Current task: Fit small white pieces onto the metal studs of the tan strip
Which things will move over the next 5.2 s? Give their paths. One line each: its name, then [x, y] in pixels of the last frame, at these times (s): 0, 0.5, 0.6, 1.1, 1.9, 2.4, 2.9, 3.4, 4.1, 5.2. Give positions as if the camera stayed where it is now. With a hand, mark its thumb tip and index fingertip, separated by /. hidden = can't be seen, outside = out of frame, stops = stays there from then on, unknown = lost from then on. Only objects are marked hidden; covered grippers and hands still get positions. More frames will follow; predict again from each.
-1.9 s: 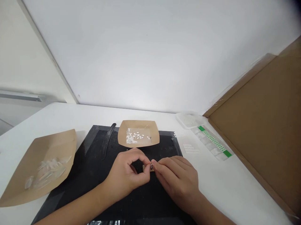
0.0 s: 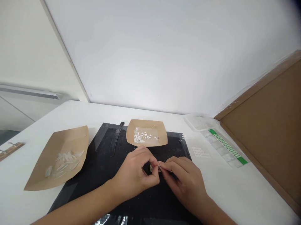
left hand: [154, 167]/[157, 168] [153, 170]/[155, 170] [155, 172]/[156, 171] [154, 171]/[155, 171] [161, 171]/[159, 171] [161, 173]/[158, 172] [159, 170]/[158, 170] [158, 168]/[163, 169] [159, 167]/[163, 170] [155, 167]/[158, 171]
right hand: [164, 165]/[160, 167] [163, 167]/[159, 168] [163, 168]/[159, 169] [162, 169]/[160, 171] [162, 170]/[161, 175] [163, 169]/[162, 172] [165, 167]/[163, 170] [165, 167]/[162, 168] [166, 166]/[165, 172] [164, 166]/[163, 173]

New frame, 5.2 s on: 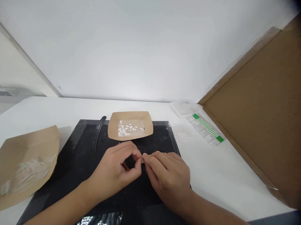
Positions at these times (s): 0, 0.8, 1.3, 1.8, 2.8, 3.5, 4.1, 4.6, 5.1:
metal stud with white piece: [142, 159] [141, 162] [142, 162] [143, 161] [141, 164] [159, 154] [154, 158] stops
left hand: [138, 159]/[141, 162] [135, 163]/[136, 167] [141, 166]/[139, 165] [139, 163]/[144, 161] [136, 165]/[135, 171] [142, 168]/[147, 153] [141, 163]/[146, 152] [125, 158]/[134, 165] [128, 165]/[130, 174]
right hand: [147, 156]/[146, 164] [145, 163]/[142, 166] [143, 164]/[143, 169] [145, 161]/[145, 166] [142, 168]/[143, 171] [158, 155]/[158, 156] [153, 161]/[151, 157] [185, 137]/[175, 132] [190, 139]/[187, 129]

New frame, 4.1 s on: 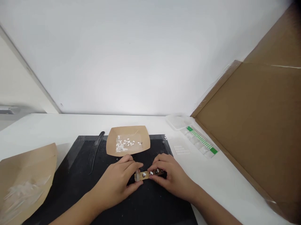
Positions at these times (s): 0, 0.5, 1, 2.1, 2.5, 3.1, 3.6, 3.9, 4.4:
metal stud with white piece: [158, 171] [158, 171] [158, 171] [158, 171] [158, 171] [158, 171] [156, 172] [155, 173] [171, 165]
left hand: [139, 180]/[143, 167] [123, 174]/[132, 182] [126, 182]/[128, 192] [120, 163]/[117, 144] [118, 162]/[116, 150] [126, 174]/[145, 163] [137, 179]/[146, 162] [136, 176]/[145, 159] [139, 178]/[144, 157]
right hand: [151, 177]/[149, 172] [179, 150]/[170, 146] [184, 152]/[180, 143] [181, 150]/[176, 142] [175, 160]/[178, 145] [156, 179]/[158, 168] [154, 174]/[157, 172] [156, 173]/[155, 172] [168, 159]/[166, 159]

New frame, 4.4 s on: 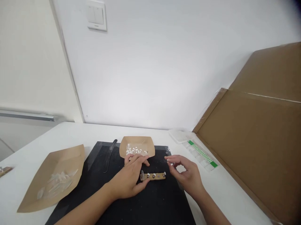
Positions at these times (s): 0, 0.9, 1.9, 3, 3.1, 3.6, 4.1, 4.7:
metal stud with white piece: [171, 164] [151, 171] [149, 167] [148, 168] [148, 168] [148, 164] stops
left hand: [146, 178]/[151, 159] [147, 175]/[153, 172] [144, 171]/[150, 170] [143, 171]/[150, 170] [143, 170]/[150, 169] [143, 169]/[149, 169] [144, 170]/[150, 167] [143, 170]/[148, 166]
right hand: [170, 163]/[168, 162] [153, 172]/[150, 182] [150, 172]/[149, 177] [149, 174]/[148, 178] [150, 173]/[148, 176] [151, 170]/[147, 169] [152, 168]/[148, 169] [150, 171]/[147, 174]

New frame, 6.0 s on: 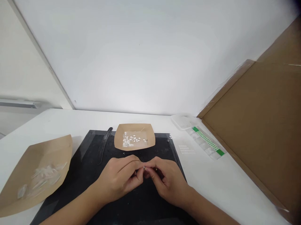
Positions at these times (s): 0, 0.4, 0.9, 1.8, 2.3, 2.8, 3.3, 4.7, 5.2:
left hand: [141, 166]/[145, 168] [141, 166]/[145, 170] [144, 168]/[143, 172] [145, 170]/[144, 170] [143, 173]/[146, 168] [145, 171]/[147, 169] [144, 171]/[146, 169] [144, 166]/[149, 166] [143, 165]/[147, 165]
right hand: [148, 169]/[143, 171] [147, 171]/[142, 173] [145, 170]/[146, 173] [146, 173]/[149, 176] [149, 171]/[147, 171] [150, 169]/[150, 169] [151, 168]/[149, 168] stops

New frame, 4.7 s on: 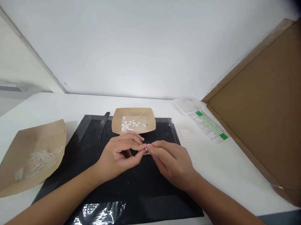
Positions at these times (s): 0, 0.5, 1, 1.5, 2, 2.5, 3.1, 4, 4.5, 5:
left hand: [144, 151]/[149, 151] [143, 149]/[147, 149] [143, 148]/[146, 147] [142, 149]/[146, 150] [142, 155]/[141, 157] [141, 158]/[141, 159] [141, 158]/[140, 159] [144, 155]/[143, 157] [144, 155]/[144, 157] [142, 159]/[141, 160]
right hand: [153, 151]/[148, 150] [152, 150]/[149, 151] [151, 148]/[149, 149] [151, 150]/[148, 149] [151, 153]/[147, 150] [151, 155]/[147, 153] [150, 155]/[146, 154] [153, 153]/[148, 152] [153, 153]/[149, 152] [154, 155]/[148, 157]

